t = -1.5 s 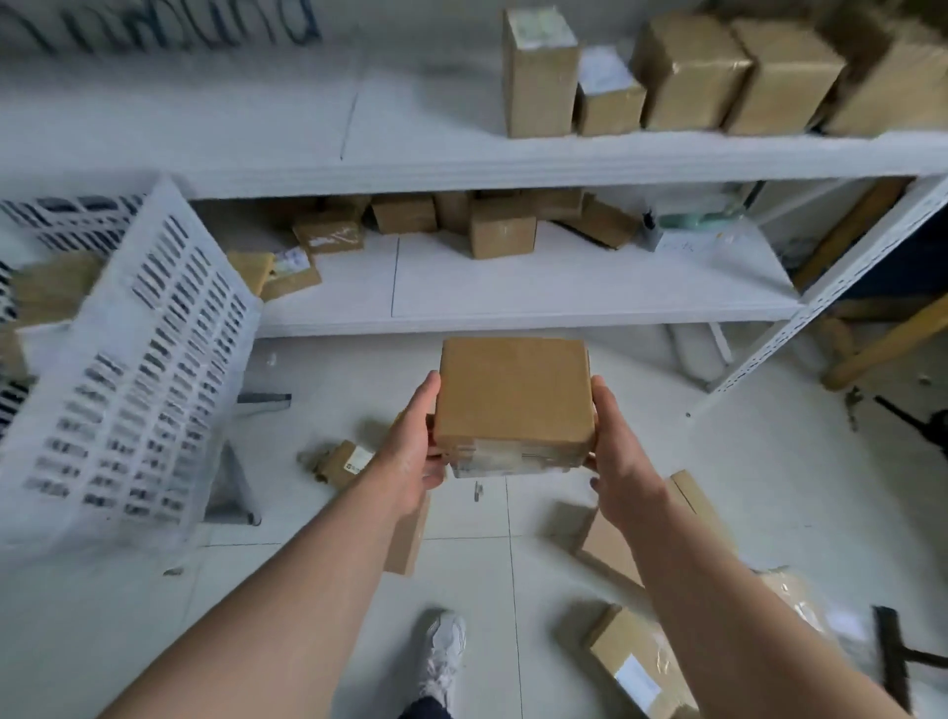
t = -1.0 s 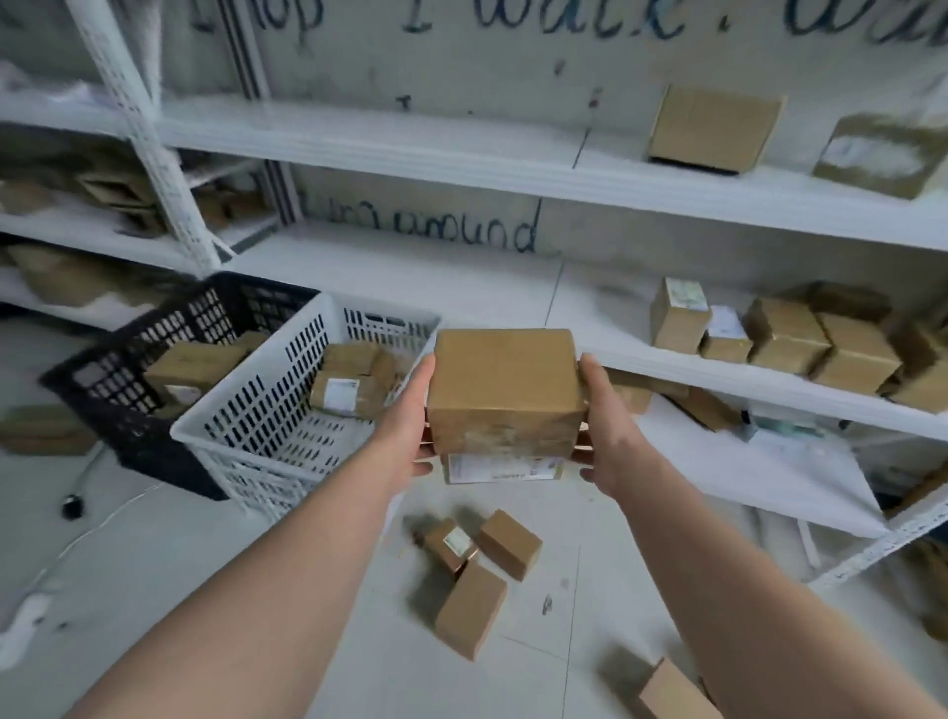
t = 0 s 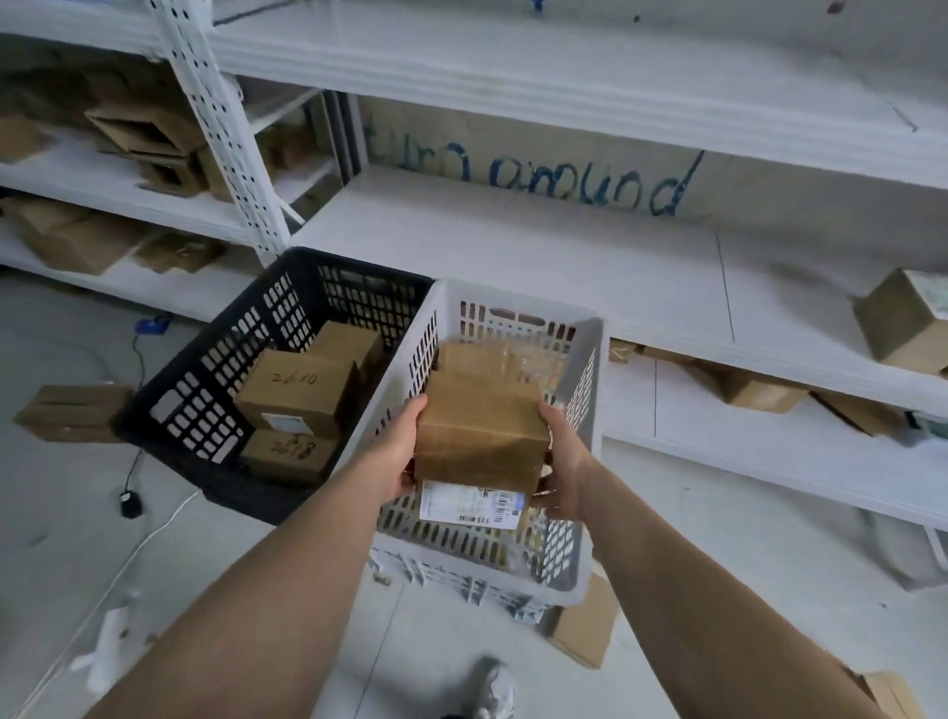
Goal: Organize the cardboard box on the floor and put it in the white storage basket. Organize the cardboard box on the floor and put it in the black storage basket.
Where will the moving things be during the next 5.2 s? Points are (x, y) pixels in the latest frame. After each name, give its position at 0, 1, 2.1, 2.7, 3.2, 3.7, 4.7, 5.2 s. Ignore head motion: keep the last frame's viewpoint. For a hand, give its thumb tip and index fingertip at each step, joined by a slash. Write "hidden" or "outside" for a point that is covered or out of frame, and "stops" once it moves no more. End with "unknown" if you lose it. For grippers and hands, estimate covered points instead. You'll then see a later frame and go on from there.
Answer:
taped cardboard parcel with white side label: (480, 442) (459, 455) (453, 437) stops
cardboard box marked 2615: outside outside outside outside outside outside outside (912, 711)
left hand: (432, 389)/(432, 429) (422, 394)/(412, 434) (623, 433)/(622, 452) outside outside outside (878, 690)/(870, 676) (902, 664)/(920, 661)
right hand: (537, 396)/(520, 455) (509, 403)/(496, 452) (749, 516)/(701, 522) outside outside outside outside outside

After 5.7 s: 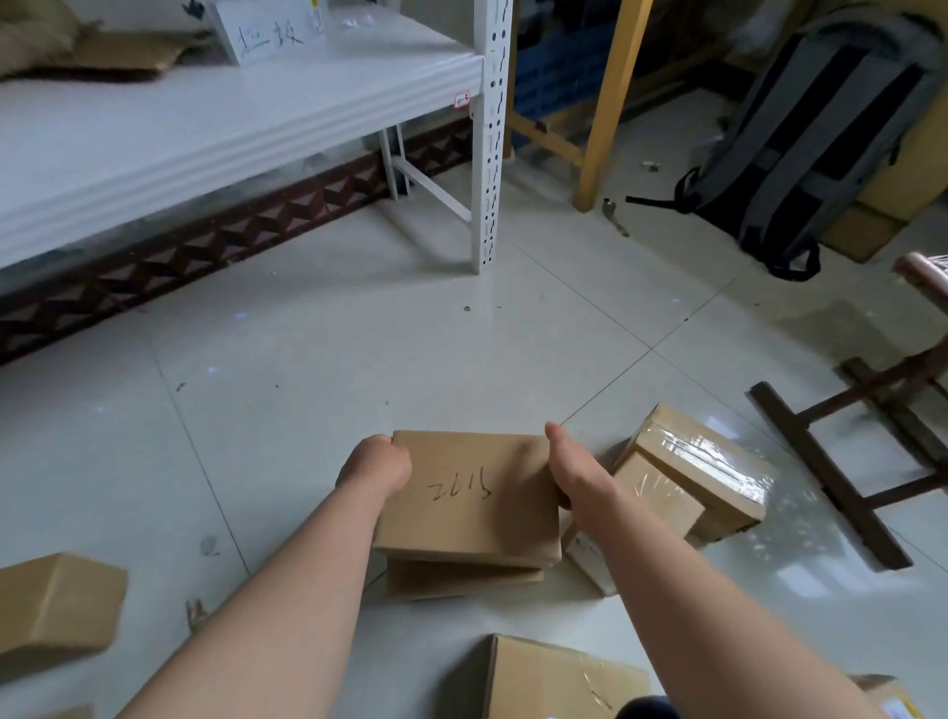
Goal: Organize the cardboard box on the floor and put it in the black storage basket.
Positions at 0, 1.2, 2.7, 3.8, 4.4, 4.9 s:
left hand: (389, 448)/(400, 457) (419, 442)/(381, 442) unknown
right hand: (550, 425)/(546, 445) (558, 451)/(549, 463) unknown

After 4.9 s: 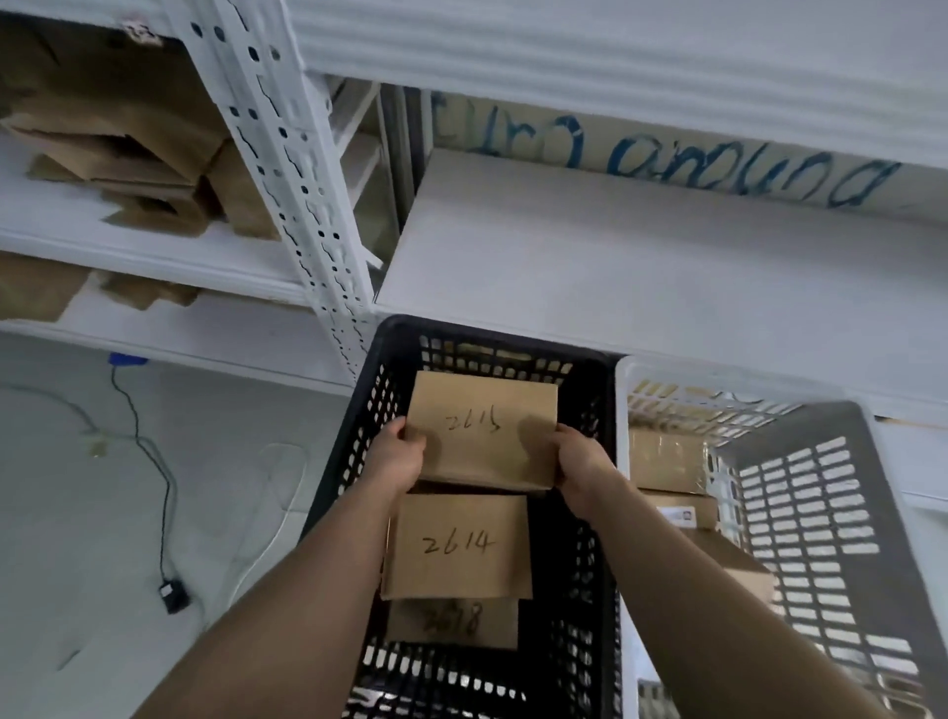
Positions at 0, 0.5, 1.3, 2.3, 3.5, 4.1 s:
cardboard box marked 2615: (483, 428) (501, 456) hidden hidden hidden hidden
left hand: (422, 431)/(409, 413) (486, 426)/(491, 414) outside outside outside outside
right hand: (542, 442)/(527, 432) (631, 462)/(621, 445) outside outside outside outside

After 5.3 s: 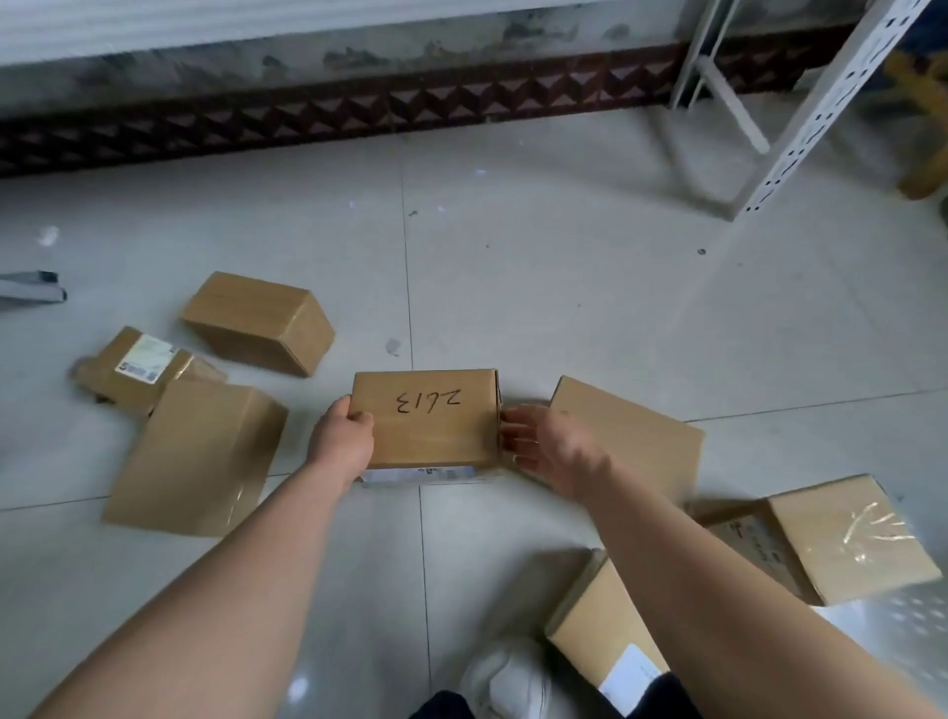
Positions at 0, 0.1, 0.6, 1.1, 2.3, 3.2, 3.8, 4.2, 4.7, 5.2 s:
cardboard box marked 2613: (425, 422) (416, 439) (432, 447) (448, 445) (448, 445) (448, 445) (448, 445) (430, 484) (449, 385) hidden
wide cardboard box with white and yellow label: (630, 442) (630, 442) (630, 442) (663, 431) (657, 403) (651, 404) (425, 392) (377, 419) (333, 31) hidden
left hand: (361, 411)/(368, 402) (358, 434)/(364, 423) (456, 413)/(472, 399) (548, 393)/(548, 384) (522, 420)/(541, 402) (540, 415)/(549, 420) (327, 405)/(347, 428) (324, 432)/(372, 452) (319, 326)/(368, 344) unknown
right hand: (519, 414)/(498, 425) (500, 428)/(485, 438) (647, 422)/(622, 420) (696, 416)/(684, 420) (682, 468)/(661, 444) (672, 442)/(655, 426) (531, 378)/(503, 363) (513, 389)/(483, 404) (546, 307)/(507, 317) unknown

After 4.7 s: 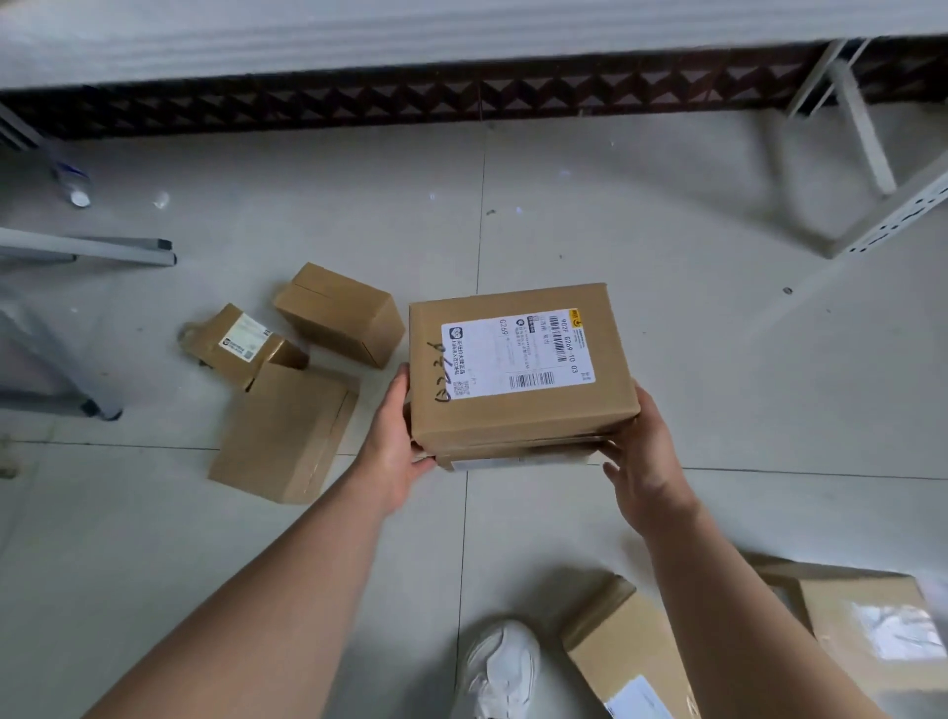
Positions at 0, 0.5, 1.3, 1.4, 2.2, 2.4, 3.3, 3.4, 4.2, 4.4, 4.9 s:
cardboard box marked 2613: (521, 454) hidden hidden hidden hidden hidden hidden hidden hidden hidden outside

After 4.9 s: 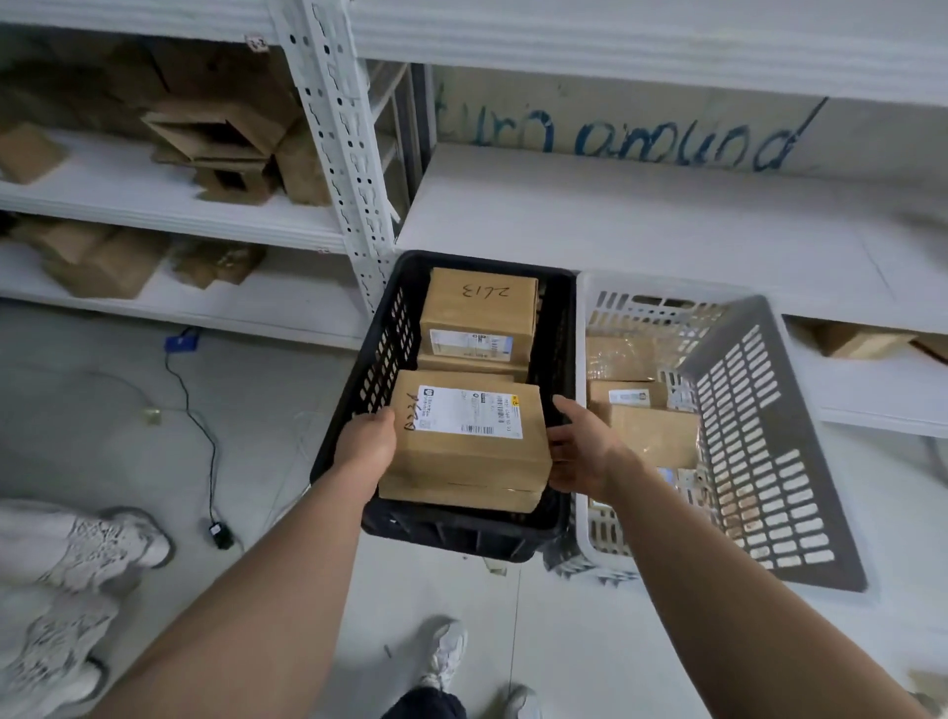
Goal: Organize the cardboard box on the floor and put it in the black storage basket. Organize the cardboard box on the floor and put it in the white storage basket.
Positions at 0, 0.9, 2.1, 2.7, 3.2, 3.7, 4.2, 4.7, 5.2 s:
wide cardboard box with white and yellow label: (467, 439) (455, 459) hidden hidden hidden hidden hidden hidden hidden
left hand: (382, 406)/(392, 428) (436, 344)/(436, 361) outside outside outside outside (798, 558)/(809, 566) (709, 494)/(690, 483) (703, 501)/(700, 503)
right hand: (550, 402)/(527, 445) (544, 381)/(538, 404) outside outside outside outside (903, 584)/(885, 588) (772, 525)/(762, 518) (778, 516)/(762, 517)

